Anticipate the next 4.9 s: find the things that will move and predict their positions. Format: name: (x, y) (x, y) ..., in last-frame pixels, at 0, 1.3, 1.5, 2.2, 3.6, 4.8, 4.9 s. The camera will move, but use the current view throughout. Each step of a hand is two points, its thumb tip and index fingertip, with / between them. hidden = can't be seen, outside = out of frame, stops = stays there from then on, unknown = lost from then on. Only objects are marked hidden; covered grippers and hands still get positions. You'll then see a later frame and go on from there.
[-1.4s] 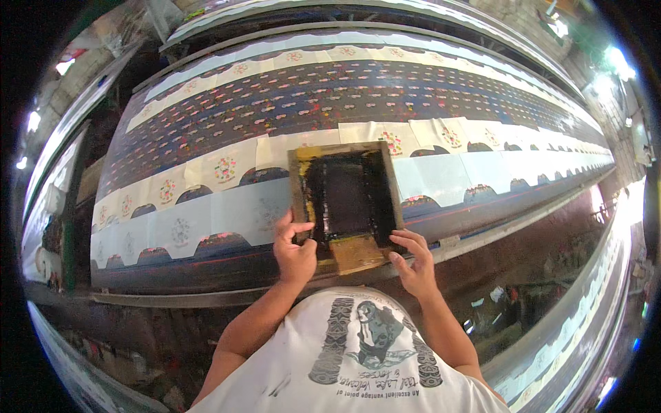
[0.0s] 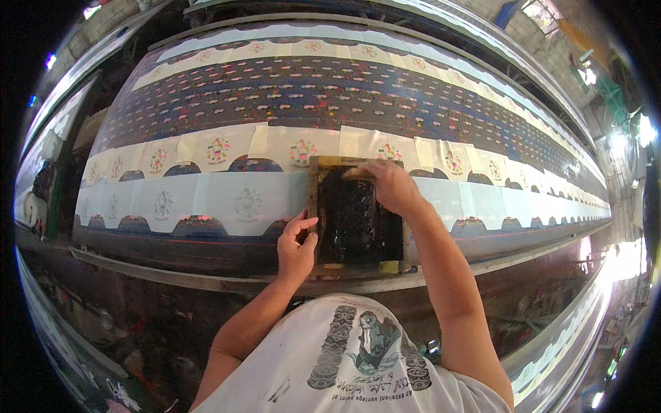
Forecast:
wooden screen-printing frame: (359, 217) (394, 212) (422, 212) (431, 210) (435, 215) (492, 213) (485, 213)
small wooden squeegee: (360, 172) (395, 260) (423, 256) (441, 252) (441, 253) (492, 247) (498, 246)
left hand: (315, 235)/(314, 221) (348, 240)/(354, 228) (382, 237)/(389, 226) (396, 238)/(400, 224) (403, 237)/(405, 216) (462, 234)/(465, 226) (461, 234)/(464, 226)
right hand: (379, 181)/(362, 168) (427, 264)/(431, 247) (450, 262)/(455, 246) (451, 261)/(441, 250) (449, 265)/(440, 251) (505, 255)/(508, 244) (499, 259)/(502, 246)

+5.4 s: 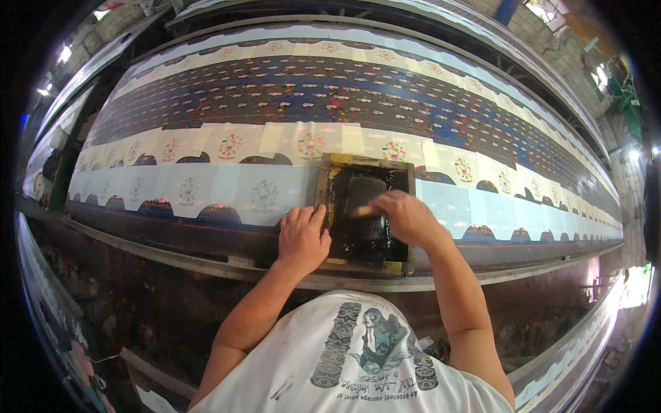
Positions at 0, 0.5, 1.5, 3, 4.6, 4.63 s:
wooden screen-printing frame: (366, 214) (364, 214) (397, 214) (447, 221) (480, 224) (483, 224)
small wooden squeegee: (371, 210) (365, 206) (395, 262) (449, 188) (478, 263) (482, 262)
left hand: (324, 233)/(321, 208) (327, 227)/(323, 211) (349, 236)/(355, 225) (417, 236)/(414, 213) (446, 245)/(455, 236) (449, 245)/(458, 236)
right hand: (390, 214)/(374, 204) (383, 218)/(364, 201) (428, 272)/(431, 255) (465, 197)/(452, 185) (498, 271)/(502, 257) (500, 270)/(505, 257)

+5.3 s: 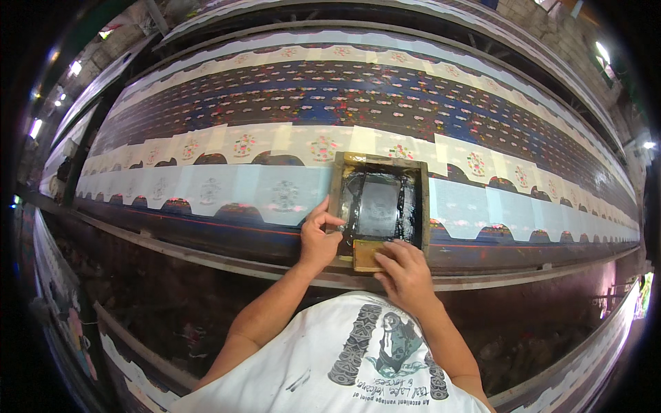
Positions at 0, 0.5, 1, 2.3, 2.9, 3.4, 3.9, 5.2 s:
wooden screen-printing frame: (379, 210) (379, 212) (378, 214) (439, 215) (459, 218) (460, 218) (459, 219) (472, 221)
small wooden squeegee: (374, 256) (384, 203) (380, 202) (438, 262) (468, 260) (469, 210) (465, 222) (472, 261)
left hand: (336, 232)/(340, 224) (341, 229)/(336, 205) (344, 228)/(339, 207) (396, 238)/(398, 238) (423, 240)/(424, 240) (424, 231)/(426, 223) (424, 232)/(425, 227) (439, 226)/(446, 212)
right hand: (382, 273)/(380, 255) (405, 209)/(391, 198) (401, 213)/(380, 197) (461, 277)/(468, 261) (470, 277)/(474, 261) (484, 216)/(471, 204) (480, 232)/(466, 216) (494, 274)/(499, 257)

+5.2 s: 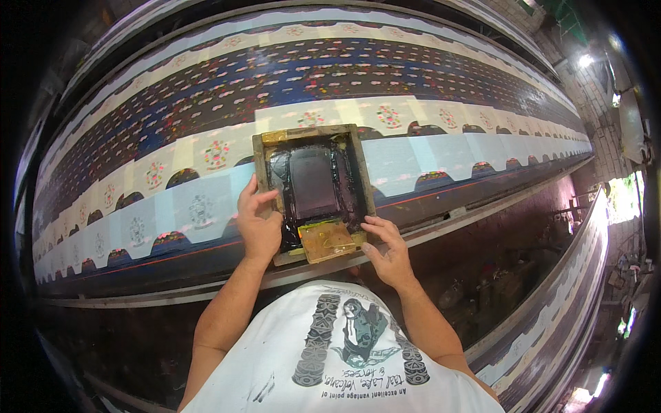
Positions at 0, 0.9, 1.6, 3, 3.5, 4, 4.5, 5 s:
wooden screen-printing frame: (313, 193) (388, 178) (393, 179) (392, 183) (436, 166) (452, 165) (460, 165) (459, 164)
small wooden squeegee: (326, 240) (407, 218) (393, 159) (406, 222) (447, 206) (471, 199) (467, 172) (458, 157)
left hand: (276, 210)/(276, 194) (355, 195)/(356, 180) (354, 219)/(357, 198) (357, 218)/(355, 195) (408, 201)/(413, 189) (433, 198)/(435, 186) (443, 195)/(436, 180) (443, 195)/(437, 181)
right hand: (365, 247)/(365, 225) (420, 235)/(418, 217) (412, 160)/(397, 152) (439, 224)/(439, 206) (468, 214)/(469, 198) (480, 214)/(480, 201) (479, 172)/(470, 164) (471, 162)/(459, 154)

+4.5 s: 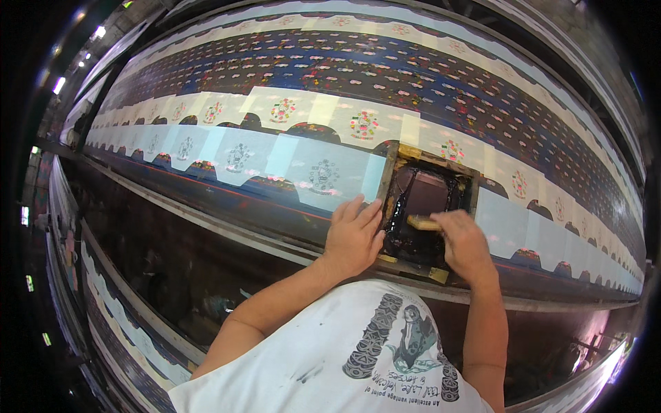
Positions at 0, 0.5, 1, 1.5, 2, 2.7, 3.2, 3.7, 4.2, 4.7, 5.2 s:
wooden screen-printing frame: (426, 212) (425, 209) (426, 208) (424, 213) (485, 229) (501, 234) stops
small wooden squeegee: (427, 223) (432, 203) (417, 260) (411, 261) (462, 275) (487, 276) (502, 219) (494, 242) (495, 278) stops
left hand: (380, 234)/(379, 212) (382, 234)/(382, 215) (379, 228)/(384, 210) (376, 229)/(386, 212) (440, 247)/(450, 238) (463, 252)/(469, 244) (466, 254)/(471, 233) (463, 253)/(471, 237) (471, 252)/(476, 237) (472, 251)/(474, 235) (469, 247)/(475, 223)
right hand: (447, 233)/(437, 216) (448, 216)/(433, 197) (422, 277)/(413, 256) (446, 278)/(456, 260) (495, 290)/(503, 275) (499, 291)/(497, 276) (521, 229)/(514, 218) (510, 257)/(504, 240) (503, 298)/(501, 285) (549, 406)/(563, 411) (554, 402)/outside

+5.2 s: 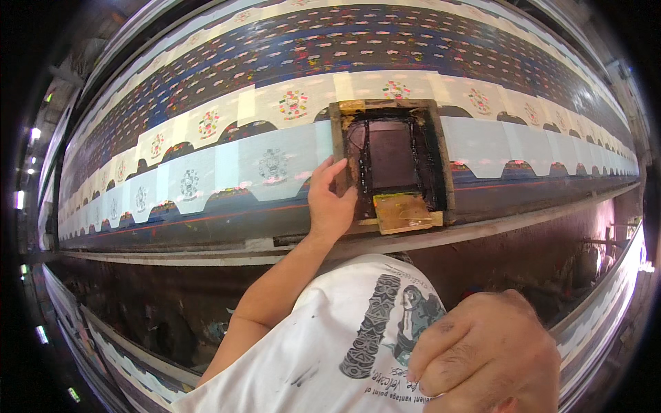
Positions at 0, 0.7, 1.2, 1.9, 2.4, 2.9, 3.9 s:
wooden screen-printing frame: (390, 163) (456, 157) (477, 153) (475, 158) (475, 157) (480, 159) (535, 155)
small wooden squeegee: (402, 212) (463, 206) (485, 199) (479, 120) (484, 181) (485, 201) (538, 193)
left hand: (354, 189)/(345, 161) (418, 188)/(421, 175) (444, 183)/(448, 170) (444, 175)/(435, 151) (439, 176)/(432, 152) (443, 185)/(441, 160) (510, 182)/(515, 169)
right hand: outside (502, 208)/(503, 187) (501, 216)/(498, 198) (498, 127)/(486, 117) (499, 190)/(488, 177) (506, 210)/(507, 192) (553, 202)/(556, 190)

